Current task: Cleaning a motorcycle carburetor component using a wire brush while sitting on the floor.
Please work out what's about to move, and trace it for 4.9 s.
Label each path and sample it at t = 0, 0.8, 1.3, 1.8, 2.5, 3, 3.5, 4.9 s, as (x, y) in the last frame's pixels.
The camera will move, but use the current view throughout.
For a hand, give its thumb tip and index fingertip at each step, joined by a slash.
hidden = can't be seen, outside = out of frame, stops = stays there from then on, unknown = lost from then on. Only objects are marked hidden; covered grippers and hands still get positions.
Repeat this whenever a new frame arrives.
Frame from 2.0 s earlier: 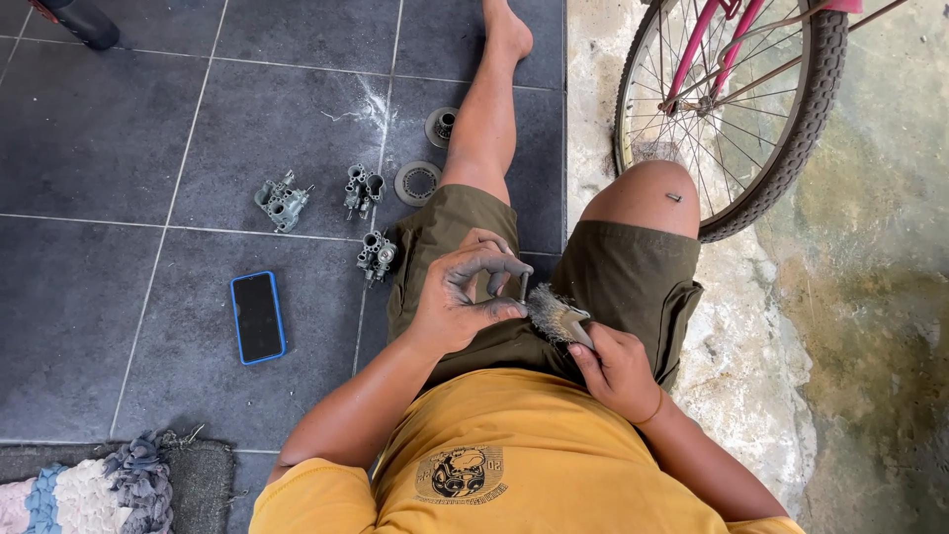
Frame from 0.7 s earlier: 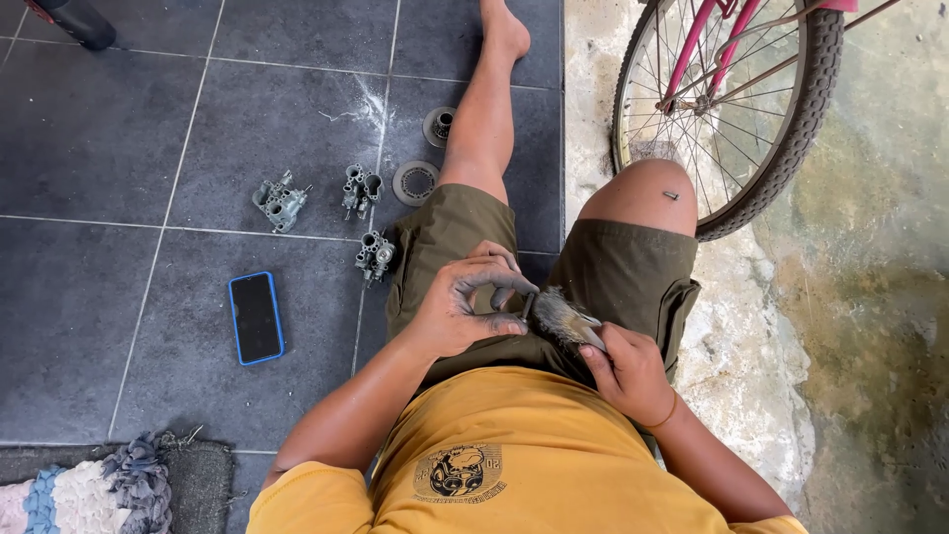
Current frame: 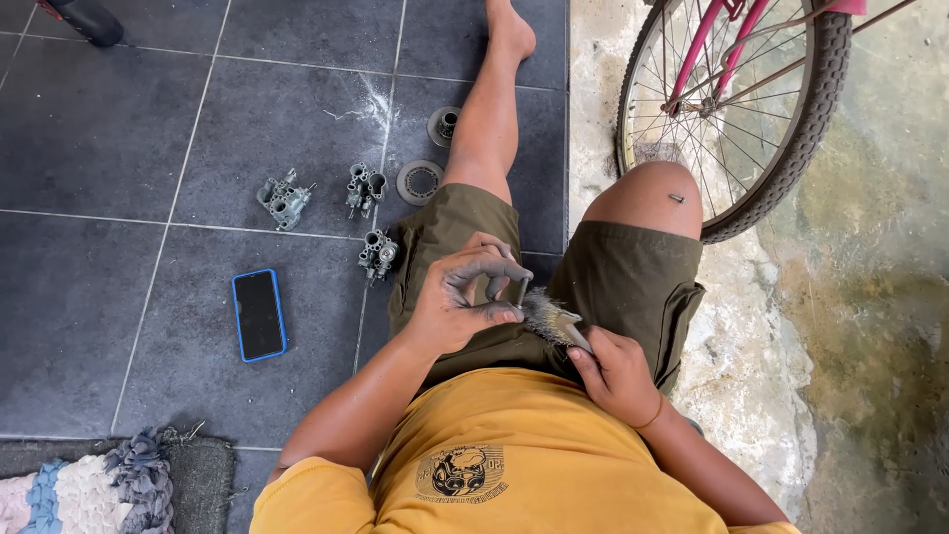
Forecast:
wire brush: (556, 322) (606, 313) (645, 322) (662, 316) (579, 298) (585, 305) (582, 310) (615, 320)
thin metal bolt: (522, 292) (555, 299) (555, 301) (557, 294) (548, 284) (548, 290) (551, 295) (565, 312)
left hand: (526, 319)/(528, 279) (558, 326)/(555, 284) (560, 325)/(558, 282) (559, 323)/(560, 278) (554, 309)/(550, 272) (555, 319)/(551, 282) (559, 323)/(554, 284) (567, 339)/(563, 299)
right hand: (573, 346)/(587, 366) (583, 338)/(593, 355) (604, 328)/(588, 347) (613, 322)/(594, 339) (569, 328)/(580, 352) (566, 336)/(578, 357) (563, 335)/(576, 351) (554, 331)/(565, 360)

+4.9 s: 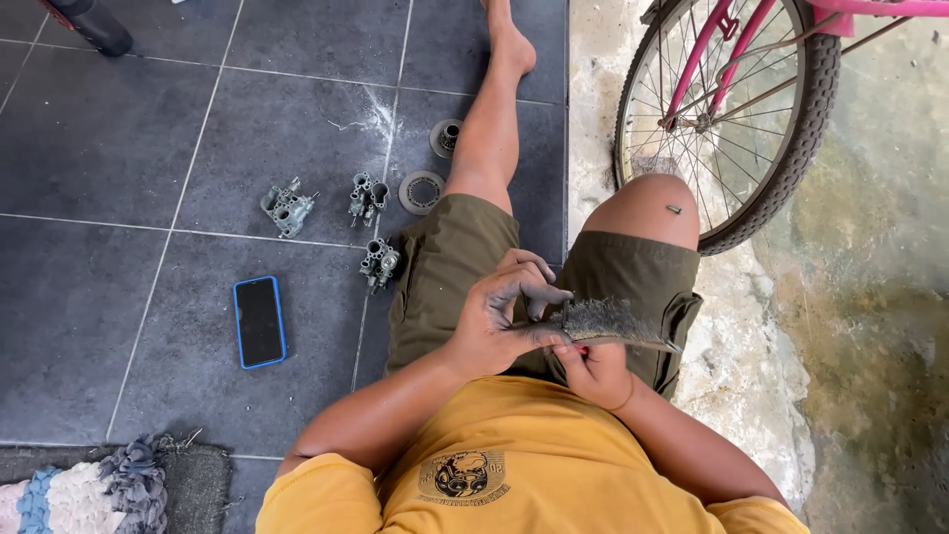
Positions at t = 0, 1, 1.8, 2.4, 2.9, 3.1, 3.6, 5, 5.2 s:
wire brush: (612, 326) (596, 319) (646, 318) (598, 314) (597, 306) (554, 320) (555, 320) (557, 309) (569, 307)
thin metal bolt: (565, 316) (556, 307) (539, 297) (538, 304) (535, 294) (526, 288) stops
left hand: (567, 343)/(562, 304) (557, 333)/(554, 292) (544, 321)/(541, 284) (542, 330)/(539, 289) (540, 320)/(538, 282) (531, 310)/(530, 278) stops
right hand: (553, 337)/(563, 365) (557, 339)/(577, 360) (597, 327)/(590, 356) (571, 330)/(588, 352) (575, 327)/(597, 348) (557, 342)/(576, 361) (552, 343)/(572, 358) (551, 329)/(574, 350) (565, 329)/(584, 348)

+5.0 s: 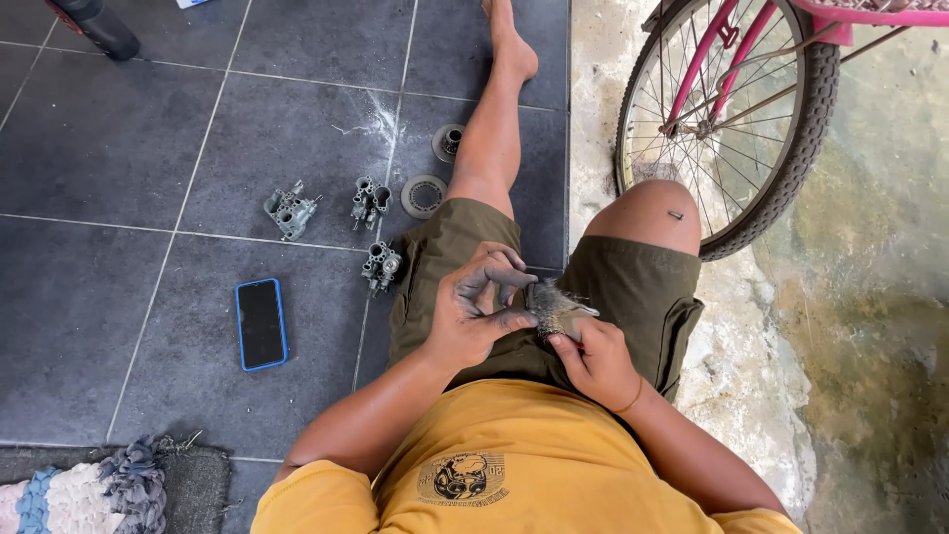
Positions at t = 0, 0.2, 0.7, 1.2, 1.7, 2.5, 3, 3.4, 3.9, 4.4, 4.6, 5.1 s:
wire brush: (558, 311) (570, 310) (578, 316) (587, 316) (575, 312) (582, 315) (590, 310) (603, 315) (612, 304) (622, 313) (562, 309) (559, 303)
thin metal bolt: (529, 297) (528, 292) (531, 294) (537, 298) (530, 291) (549, 303) (548, 303) (550, 305) (551, 302) (543, 298) (533, 291) (531, 289)
left hand: (537, 320)/(533, 288) (534, 315)/(531, 284) (537, 315)/(533, 287) (543, 323)/(539, 290) (536, 314)/(532, 281) (554, 330)/(550, 288) (554, 330)/(549, 290) (552, 328)/(550, 292) (553, 328)/(549, 290) (551, 324)/(546, 287) (539, 316)/(535, 281) (539, 313)/(533, 281)
right hand: (551, 331)/(575, 352) (566, 331)/(585, 350) (567, 338)/(583, 354) (565, 335)/(594, 359) (563, 333)/(574, 355) (551, 333)/(570, 354) (545, 328)/(567, 352) (558, 329)/(568, 356) (567, 325)/(585, 350) (576, 332)/(571, 354) (551, 335)/(567, 358) (551, 330)/(567, 354)

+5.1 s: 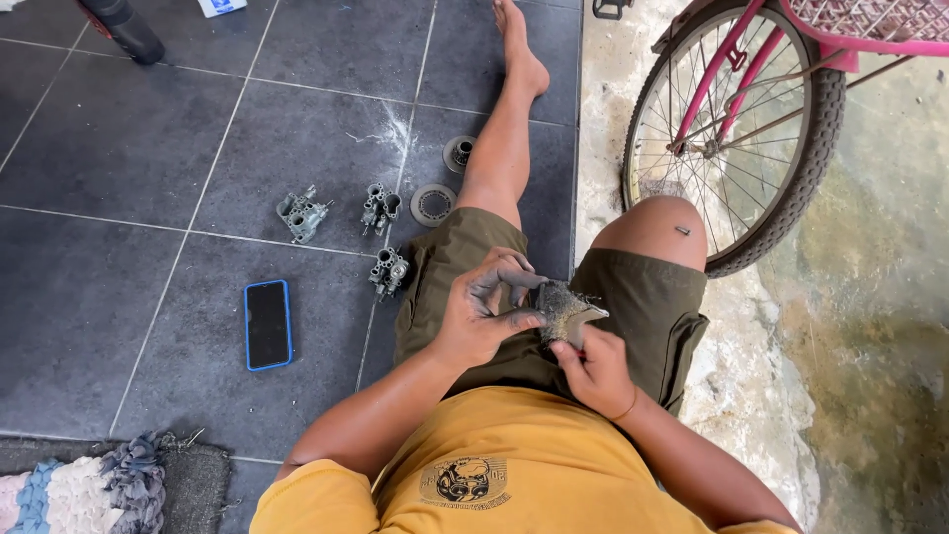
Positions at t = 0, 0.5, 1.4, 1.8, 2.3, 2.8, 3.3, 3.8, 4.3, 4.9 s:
wire brush: (566, 314) (569, 315) (586, 330) (628, 326) (579, 327) (578, 336) (587, 344) (603, 350) (623, 358) (590, 355)
thin metal bolt: (540, 298) (543, 297) (547, 313) (552, 316) (547, 305) (547, 316) (553, 327) (567, 332) stops
left hand: (547, 321)/(542, 291) (548, 322)/(545, 290) (554, 338)/(549, 305) (557, 343)/(551, 308) (553, 327)/(549, 297) (555, 344)/(549, 308) (559, 353)/(557, 317) (571, 359)/(568, 323) (573, 360)/(572, 323) (570, 357)/(570, 316)
right hand: (558, 341)/(573, 365) (561, 341)/(579, 366) (556, 347)/(576, 370) (585, 338)/(601, 369) (563, 345)/(584, 364) (568, 352)/(593, 377) (575, 356)/(582, 368) (587, 361)/(593, 385) (591, 368)/(594, 380) (579, 376)/(590, 379)

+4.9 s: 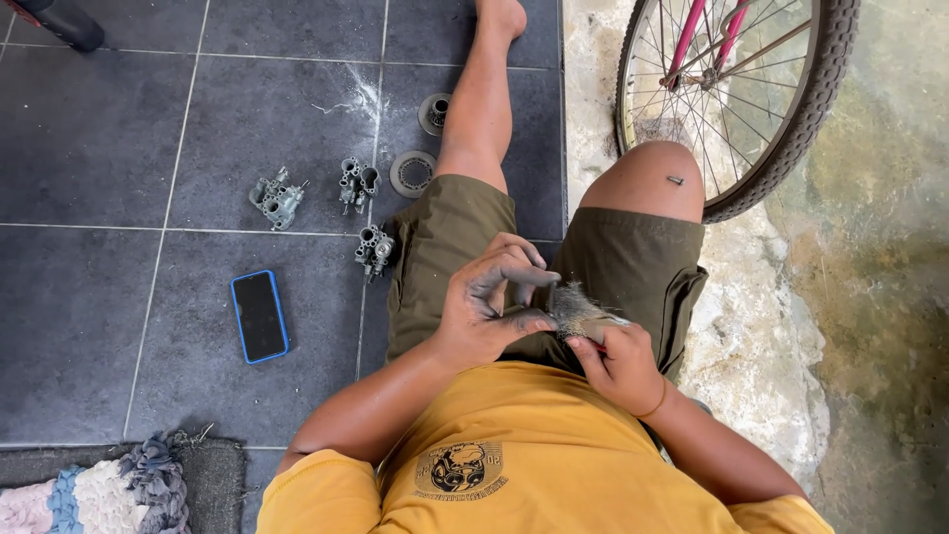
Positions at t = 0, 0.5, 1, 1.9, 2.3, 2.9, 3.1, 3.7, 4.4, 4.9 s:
wire brush: (583, 316) (588, 316) (587, 315) (590, 326) (582, 338) (588, 328) (580, 331) (610, 350) (596, 349) (593, 356)
thin metal bolt: (552, 298) (552, 308) (550, 307) (554, 312) (541, 325) stops
left hand: (557, 330)/(555, 284) (559, 337)/(555, 292) (555, 339)/(547, 295) (556, 341)/(554, 296) (542, 354)/(544, 305) (538, 355)/(538, 306) (536, 357)/(539, 308) (538, 355)/(538, 308) (538, 355)/(539, 308) (539, 358)/(546, 314)
right hand: (572, 339)/(584, 340) (574, 334)/(597, 357) (573, 338)/(596, 357) (575, 337)/(599, 350) (598, 350)/(617, 354) (608, 345)/(633, 358) (606, 342)/(627, 353) (627, 356)/(642, 360) (609, 360)/(635, 371) (624, 360)/(631, 367)

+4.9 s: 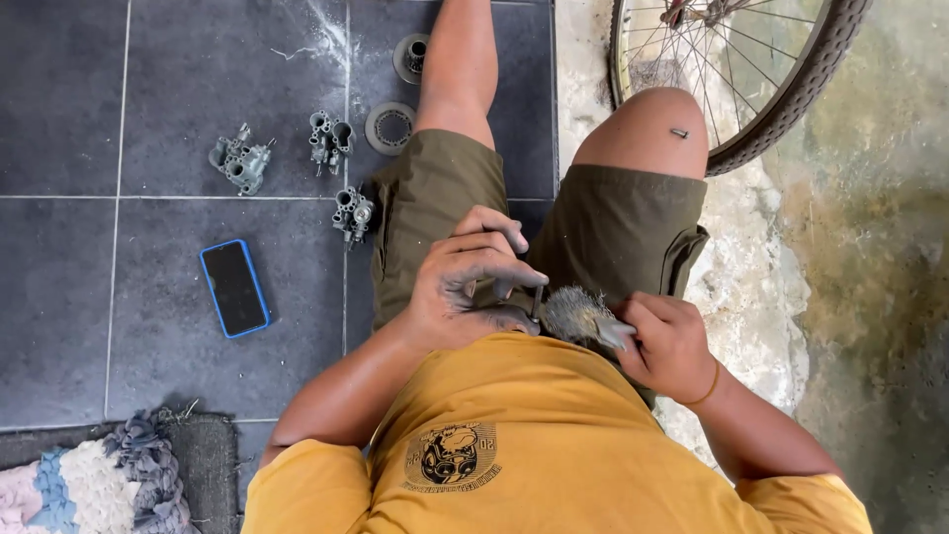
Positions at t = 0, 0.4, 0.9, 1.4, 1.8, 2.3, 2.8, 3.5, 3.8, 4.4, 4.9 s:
wire brush: (587, 320) (578, 300) (582, 293) (576, 310) (571, 304) (590, 307) (590, 316) (606, 323) (590, 312) (589, 305) (593, 300)
left hand: (534, 334)/(541, 284) (534, 328)/(536, 279) (533, 322)/(531, 278) (534, 322)/(531, 279) (524, 321)/(525, 279) (534, 323)/(530, 283) (545, 328)/(542, 288) (539, 323)/(537, 287) (533, 321)/(532, 279) (559, 329)/(556, 280) (551, 324)/(549, 274)
right hand: (620, 324)/(626, 330) (601, 317)/(621, 327) (601, 314)/(627, 326) (600, 324)/(623, 336) (600, 316)/(614, 323) (608, 319)/(629, 327) (625, 325)/(633, 324) (629, 332)/(636, 330) (608, 325)/(628, 332) (595, 318)/(615, 330) (593, 317)/(611, 328)

